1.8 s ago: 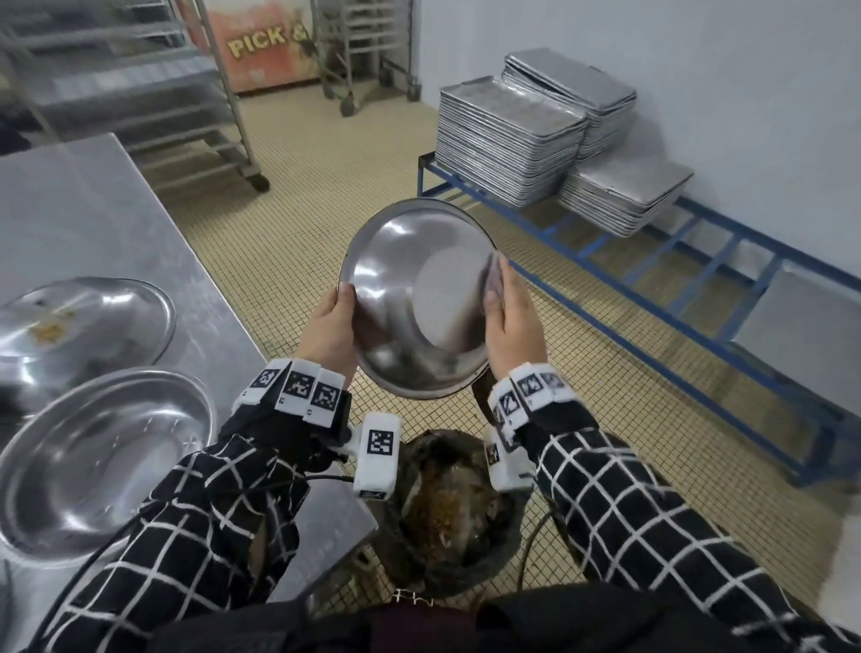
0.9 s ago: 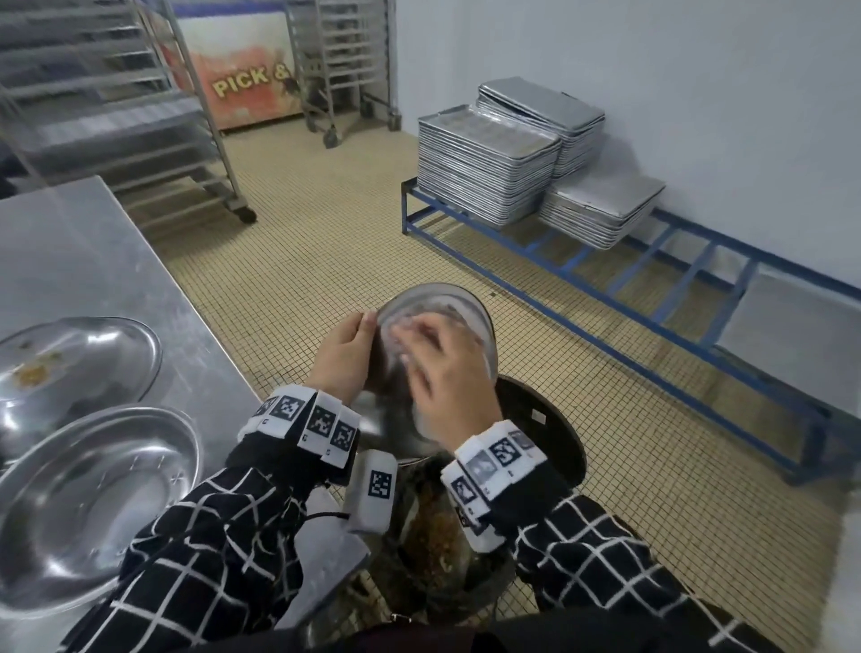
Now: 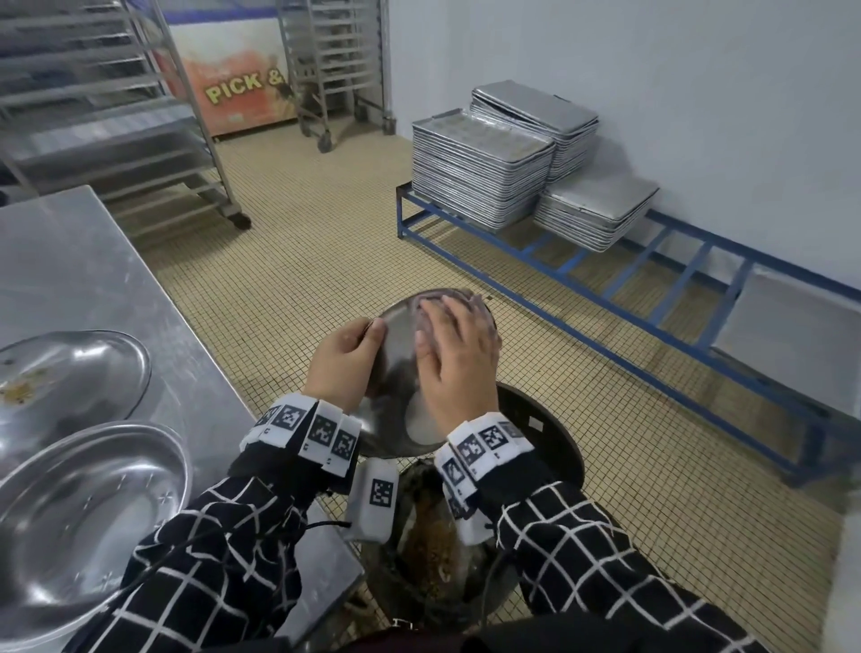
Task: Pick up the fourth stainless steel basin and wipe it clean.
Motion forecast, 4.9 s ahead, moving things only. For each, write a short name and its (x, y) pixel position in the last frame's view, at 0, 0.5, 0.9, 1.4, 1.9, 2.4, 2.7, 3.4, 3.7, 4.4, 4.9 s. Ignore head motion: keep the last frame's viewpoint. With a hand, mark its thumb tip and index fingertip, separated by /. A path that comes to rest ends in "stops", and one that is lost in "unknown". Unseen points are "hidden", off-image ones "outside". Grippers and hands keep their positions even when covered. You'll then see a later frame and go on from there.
round stainless steel basin: (420, 373) (421, 365) (439, 363) (455, 370) (471, 393) (474, 374) (467, 362) (457, 370) (467, 366) (456, 375) (469, 412)
small greyish-pink cloth: (451, 312) (446, 312) (529, 348) (548, 334) (496, 313) (500, 299) (535, 318) (527, 333) (466, 299) (541, 335) (484, 327)
left hand: (380, 320)/(388, 347) (381, 319)/(389, 341) (374, 318)/(391, 341) (379, 339)/(387, 335) (437, 339)/(444, 360) (430, 318)/(438, 327) (410, 314)/(418, 329) (394, 324)/(403, 345) (415, 317)/(419, 338) (387, 333)/(389, 344) (440, 345)/(443, 365)
right hand: (431, 327)/(433, 304) (445, 331)/(444, 300) (541, 345)/(531, 334) (540, 328)/(531, 331) (501, 313)/(489, 311) (491, 320)/(489, 301) (548, 322)/(534, 316) (530, 330)/(522, 313) (452, 329)/(444, 300) (543, 330)/(531, 334) (486, 330)/(477, 333)

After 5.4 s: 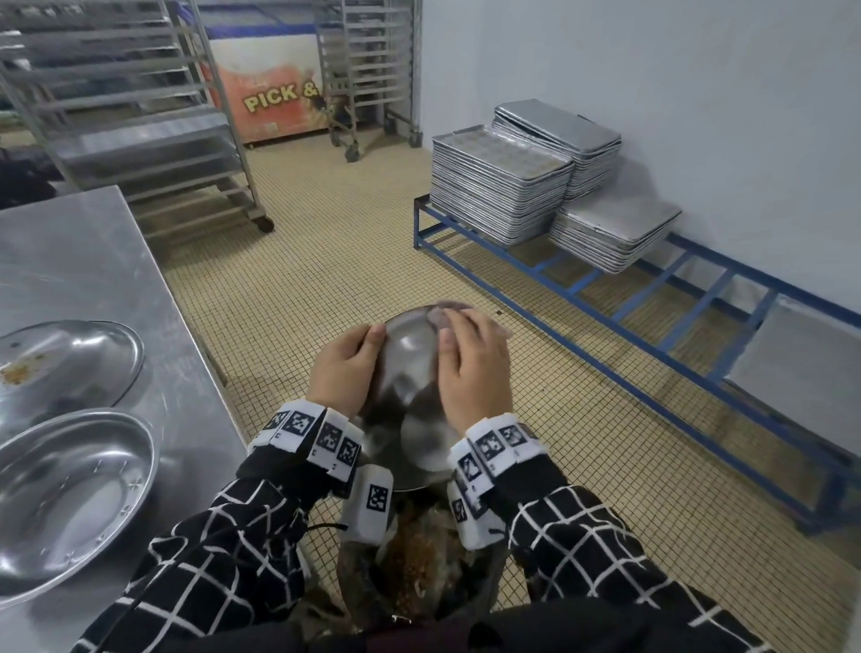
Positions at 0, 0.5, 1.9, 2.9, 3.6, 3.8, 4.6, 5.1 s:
round stainless steel basin: (420, 396) (423, 398) (434, 387) (423, 371) (425, 367) (426, 365) (441, 367) (439, 403)
small greyish-pink cloth: (451, 315) (432, 316) (524, 354) (500, 344) (485, 306) (495, 337) (527, 355) (514, 338)
left hand: (377, 323)/(388, 347) (383, 332)/(391, 354) (368, 340)/(376, 351) (365, 315)/(380, 332) (376, 306)/(391, 332) (372, 308)/(387, 331) (366, 307)/(388, 328) (381, 337)/(391, 356)
right hand: (454, 329)/(453, 317) (403, 351)/(401, 330) (524, 347)/(513, 348) (504, 345)/(499, 346) (490, 316)/(476, 324) (504, 331)/(492, 327) (532, 347)/(517, 353) (517, 335)/(510, 334)

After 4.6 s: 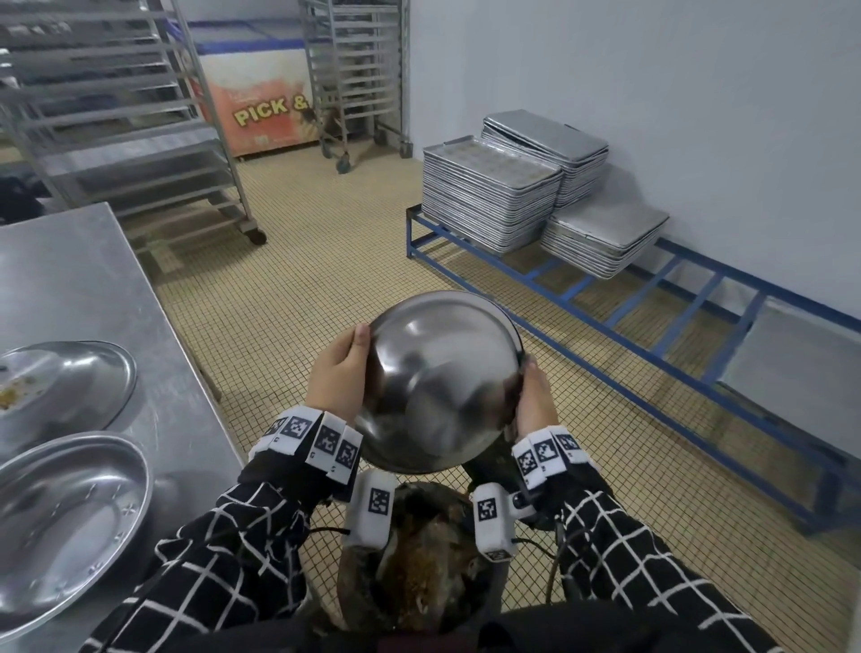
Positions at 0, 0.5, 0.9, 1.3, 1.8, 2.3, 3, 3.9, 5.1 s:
round stainless steel basin: (440, 381) (439, 418) (427, 414) (425, 409) (432, 401) (452, 398) (440, 320) (449, 297) (450, 276)
small greyish-pink cloth: (525, 366) (512, 349) (429, 373) (495, 381) (481, 345) (504, 425) (502, 423) (435, 380) (410, 362)
left hand: (364, 323)/(386, 344) (379, 353)/(390, 372) (385, 347)/(393, 369) (377, 341)/(385, 368) (382, 348)/(393, 365) (389, 339)/(393, 375) (390, 357)/(383, 343) (393, 336)/(388, 325) (396, 308)/(391, 317)
right hand: (530, 358)/(515, 363) (514, 346)/(508, 345) (415, 408)/(410, 381) (502, 379)/(491, 396) (475, 351)/(478, 336) (511, 368)/(497, 392) (522, 361)/(511, 374) (446, 392)/(433, 375) (415, 378)/(411, 340)

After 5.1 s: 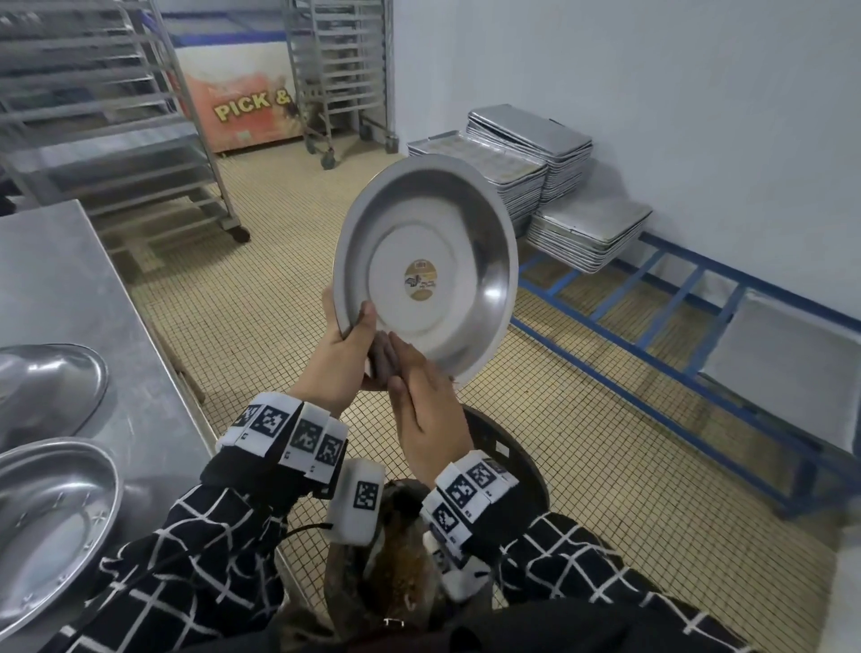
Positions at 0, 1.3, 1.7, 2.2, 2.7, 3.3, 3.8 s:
round stainless steel basin: (425, 272) (431, 287) (413, 281) (426, 299) (432, 365) (406, 299) (407, 313)
small greyish-pink cloth: (385, 359) (411, 373) (430, 366) (488, 315) (518, 314) (502, 337) (400, 383)
left hand: (370, 305)/(367, 315) (368, 301)/(384, 319) (359, 290)/(353, 297) (364, 308)/(374, 326) (365, 349)/(373, 370) (366, 353)/(361, 345) (353, 322)/(357, 321)
right hand: (390, 376)/(386, 338) (407, 388)/(403, 359) (407, 384)/(408, 345) (476, 338)/(499, 290) (505, 318)/(521, 314) (496, 333)/(494, 329) (371, 414)/(375, 382)

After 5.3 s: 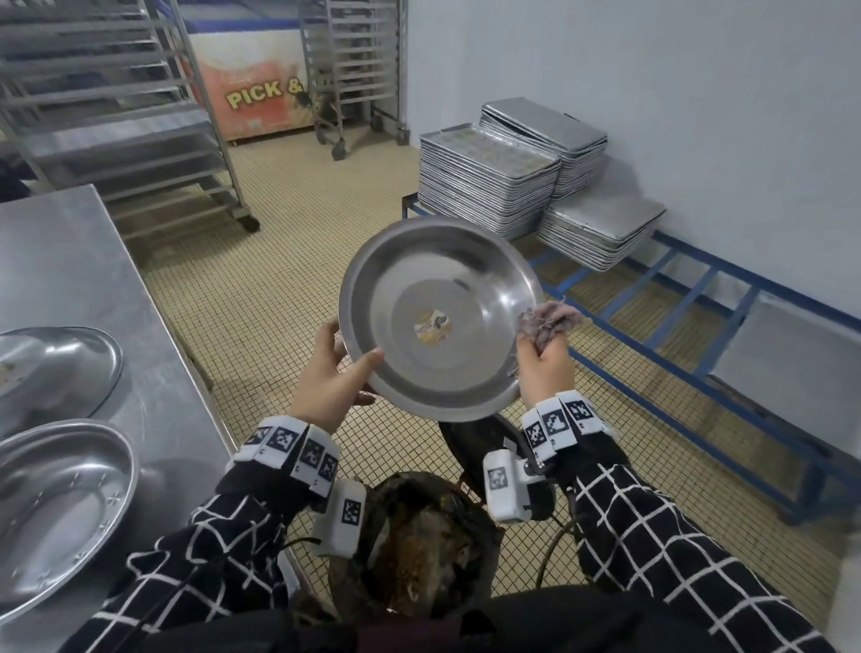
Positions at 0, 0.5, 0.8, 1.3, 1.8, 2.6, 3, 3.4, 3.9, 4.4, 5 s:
round stainless steel basin: (439, 319) (389, 317) (409, 311) (419, 294) (432, 329) (422, 297) (377, 310) (399, 308) (407, 308) (424, 387) (420, 297)
small greyish-pink cloth: (548, 323) (491, 332) (400, 376) (405, 364) (509, 293) (536, 322) (490, 332) (427, 350) (472, 343) (506, 333) (525, 324)
left hand: (386, 355)/(365, 326) (353, 342)/(351, 334) (352, 314)/(369, 320) (358, 302)/(376, 304) (366, 311)/(377, 334) (390, 349)/(374, 320) (339, 337)/(335, 326) (331, 307)/(345, 309) (338, 303)/(354, 310) (365, 343)/(365, 363) (367, 333)/(363, 328)
right hand: (517, 330)/(522, 327) (484, 355)/(489, 316) (382, 400)/(384, 371) (376, 401)/(383, 355) (491, 319)/(515, 277) (509, 321)/(527, 314) (464, 341)/(467, 322) (410, 386)/(419, 350) (443, 376)/(458, 341) (488, 346)/(506, 343) (498, 321)/(492, 325)

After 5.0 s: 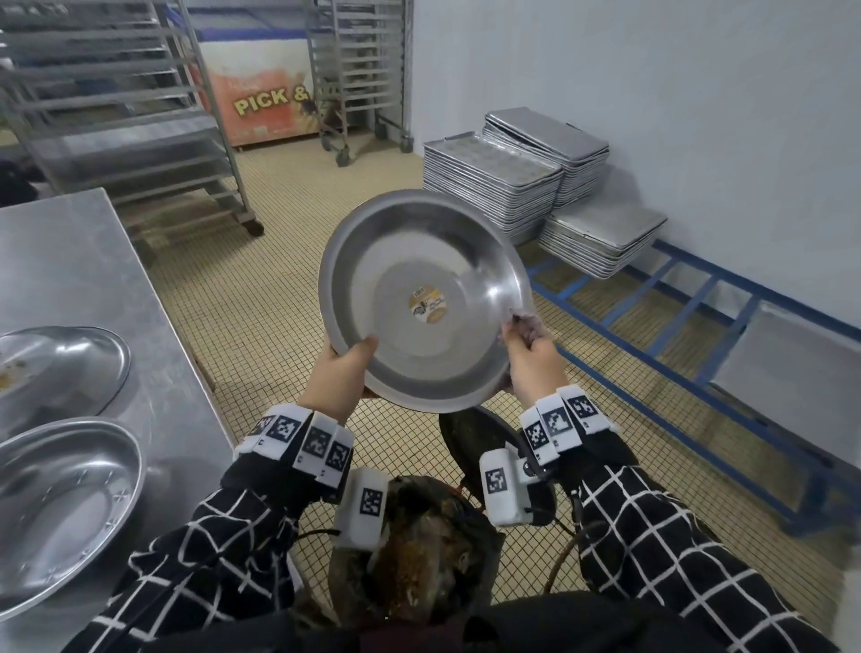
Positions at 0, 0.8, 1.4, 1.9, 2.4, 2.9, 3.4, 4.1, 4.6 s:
round stainless steel basin: (425, 300) (414, 316) (432, 335) (438, 328) (434, 344) (427, 338) (446, 298) (435, 297) (431, 292)
small greyish-pink cloth: (527, 329) (459, 351) (509, 320) (529, 349) (533, 329) (523, 315) (538, 326) (521, 324) (521, 317)
left hand: (373, 335)/(370, 330) (346, 300)/(363, 312) (367, 318)/(382, 334) (369, 326)/(389, 337) (353, 318)/(390, 334) (349, 317)/(379, 317) (399, 315)/(415, 324) (403, 325)/(417, 331) (390, 324)/(411, 330)
right hand: (501, 324)/(495, 329) (436, 387)/(445, 356) (494, 341)/(524, 304) (523, 340)/(529, 353) (527, 321)/(533, 330) (508, 310)/(514, 315) (529, 312)/(532, 319) (513, 315)/(517, 321) (511, 308)/(516, 316)

